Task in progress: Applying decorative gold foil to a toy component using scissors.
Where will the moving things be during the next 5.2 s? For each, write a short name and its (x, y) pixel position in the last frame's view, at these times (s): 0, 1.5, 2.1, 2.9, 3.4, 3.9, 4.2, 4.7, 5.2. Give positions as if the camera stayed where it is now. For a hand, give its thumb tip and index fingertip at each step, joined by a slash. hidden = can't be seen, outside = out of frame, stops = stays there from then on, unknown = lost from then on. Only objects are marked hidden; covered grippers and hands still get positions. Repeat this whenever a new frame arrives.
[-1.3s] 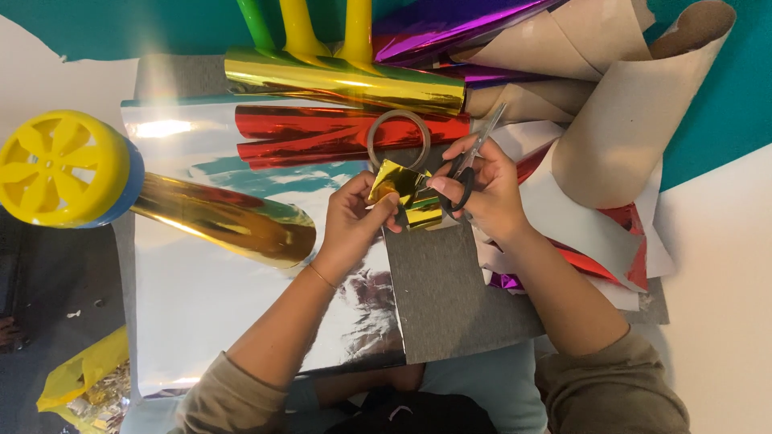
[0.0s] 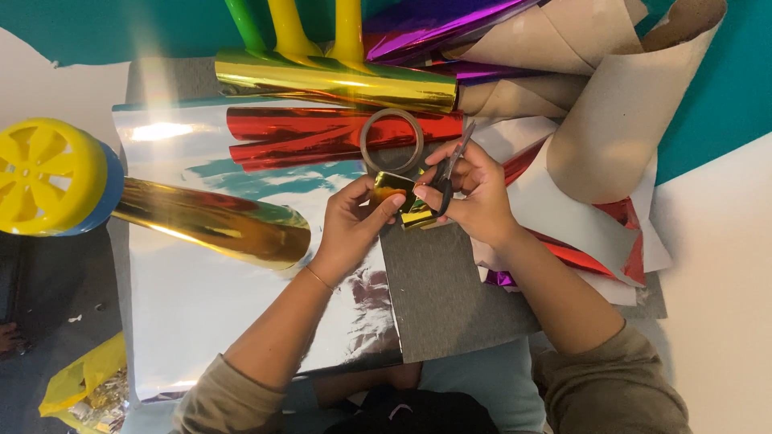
black-handled scissors: (449, 172) (450, 219) (444, 217) (441, 214) (438, 212) (441, 217) (438, 211) (448, 216) (441, 212)
small gold foil piece: (393, 190) (364, 177) (375, 178) (378, 185) (381, 193) (381, 195) (382, 194) (377, 183) (386, 182)
left hand: (402, 198)/(397, 196) (365, 174)/(351, 153) (364, 172)/(360, 172) (370, 178)/(371, 191) (375, 181)/(374, 202) (371, 178)/(371, 200) (375, 180)/(364, 194) (374, 176)/(369, 188) (374, 180)/(371, 193)
right hand: (418, 193)/(430, 162) (451, 234)/(444, 228) (445, 234)/(441, 228) (440, 234)/(435, 224) (436, 231)/(433, 221) (434, 233)/(433, 222) (433, 231)/(431, 221) (451, 236)/(444, 224) (441, 234)/(434, 219)

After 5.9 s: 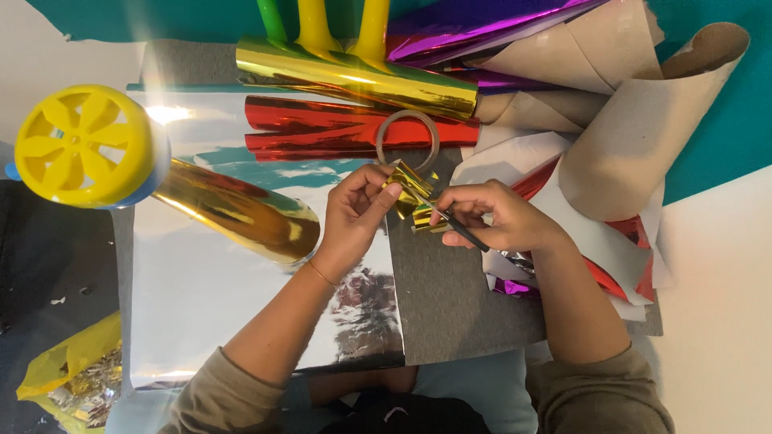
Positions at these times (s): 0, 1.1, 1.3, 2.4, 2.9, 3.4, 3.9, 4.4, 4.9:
black-handled scissors: (444, 216) (458, 218) (455, 215) (450, 214) (448, 213) (448, 213) (448, 213) (463, 220) (490, 189)
left hand: (397, 184)/(391, 196) (387, 179)/(383, 191) (390, 179)/(385, 191) (390, 182)/(382, 196) (389, 183)/(383, 197) (394, 185)/(387, 197) (393, 183)/(384, 195) (380, 178)/(375, 189) (384, 185)/(373, 193)
right hand: (442, 238)/(437, 222) (456, 238)/(449, 223) (453, 237)/(448, 223) (454, 238)/(451, 224) (453, 238)/(449, 224) (451, 238)/(445, 222) (453, 238)/(449, 225) (463, 244)/(457, 230) (474, 212)/(464, 184)

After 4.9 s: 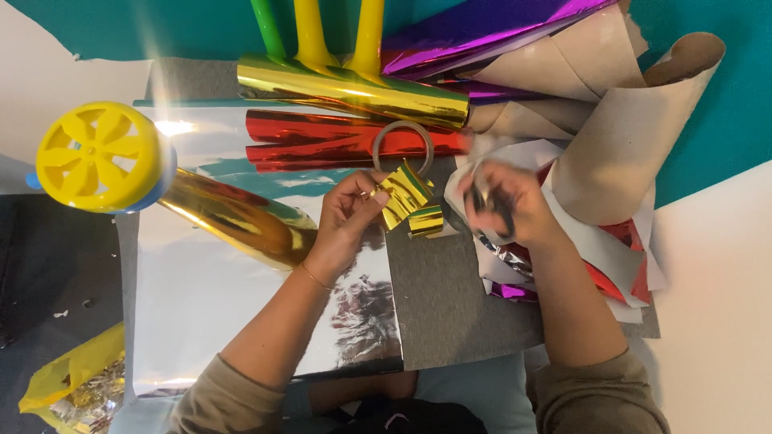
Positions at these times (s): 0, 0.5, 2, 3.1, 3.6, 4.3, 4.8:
black-handled scissors: (482, 197) (438, 223) (440, 221) (437, 219) (439, 218) (451, 212) (436, 203)
small gold foil piece: (401, 194) (388, 185) (393, 189) (394, 191) (396, 192) (379, 185) (401, 199)
left hand: (381, 194)/(371, 202) (373, 187)/(362, 199) (377, 189)/(372, 202) (379, 192)/(367, 202) (377, 193)/(366, 204) (369, 178)/(367, 189) (396, 197)/(396, 196)
right hand: (468, 218)/(458, 192) (439, 250)/(437, 234) (439, 245)/(437, 233) (438, 243)/(434, 230) (440, 244)/(437, 231) (445, 233)/(439, 214) (417, 218)/(423, 182)

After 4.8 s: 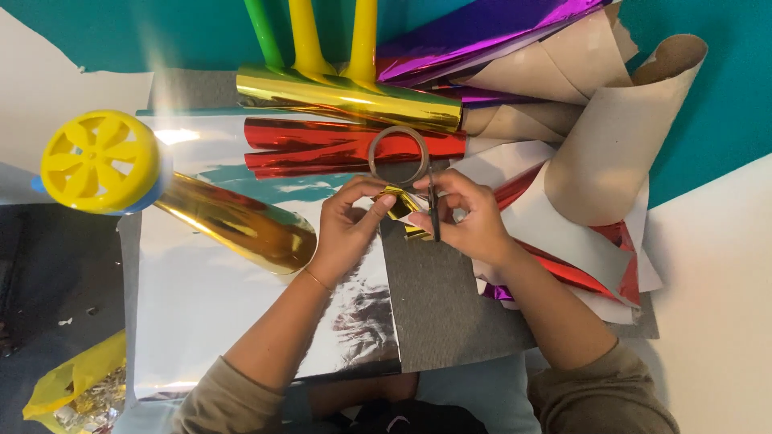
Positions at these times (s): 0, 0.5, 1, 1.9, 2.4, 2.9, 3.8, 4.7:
black-handled scissors: (433, 205) (435, 208) (434, 206) (447, 194) (449, 191) (452, 191) (429, 216) (447, 200)
small gold foil piece: (399, 201) (403, 202) (401, 204) (395, 202) (397, 204) (398, 204) (368, 182) (384, 183)
left hand: (393, 199)/(394, 198) (391, 195)/(396, 198) (402, 201)/(397, 199) (400, 204)/(395, 198) (402, 203)/(398, 195) (401, 203)/(399, 196) (367, 181)/(365, 179) (377, 185)/(364, 177)
right hand: (414, 219)/(420, 184) (421, 216)/(426, 189) (415, 219)/(423, 189) (422, 211)/(433, 182) (425, 205)/(436, 182) (427, 204)/(438, 180) (429, 241)/(429, 218) (435, 209)/(431, 195)

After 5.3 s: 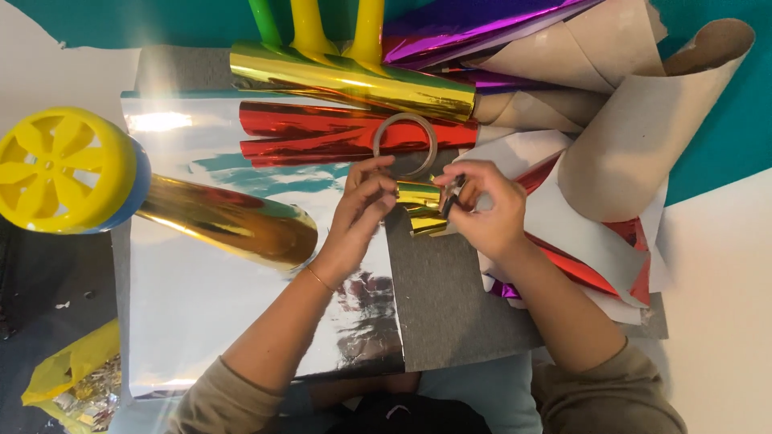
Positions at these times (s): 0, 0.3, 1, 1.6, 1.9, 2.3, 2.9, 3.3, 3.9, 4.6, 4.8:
black-handled scissors: (450, 197) (445, 202) (463, 222) (450, 231) (447, 228) stops
small gold foil piece: (419, 197) (410, 197) (392, 185) (399, 189) (399, 187) (399, 187) (400, 186) (400, 187) (399, 188) (403, 192) (403, 193)
left hand: (395, 194)/(397, 199) (400, 193)/(394, 200) (379, 184)/(397, 177) (390, 188)/(393, 181) (388, 186)/(391, 179) (389, 185)/(390, 179) (390, 185)/(389, 181) (392, 186)/(390, 181) (387, 184)/(389, 185) (392, 188)/(393, 195) (392, 189)/(393, 196)
right hand: (442, 189)/(448, 169) (433, 193)/(435, 175) (458, 242)/(458, 235) (449, 254)/(445, 241) (449, 253)/(442, 240) (449, 251)/(440, 236) stops

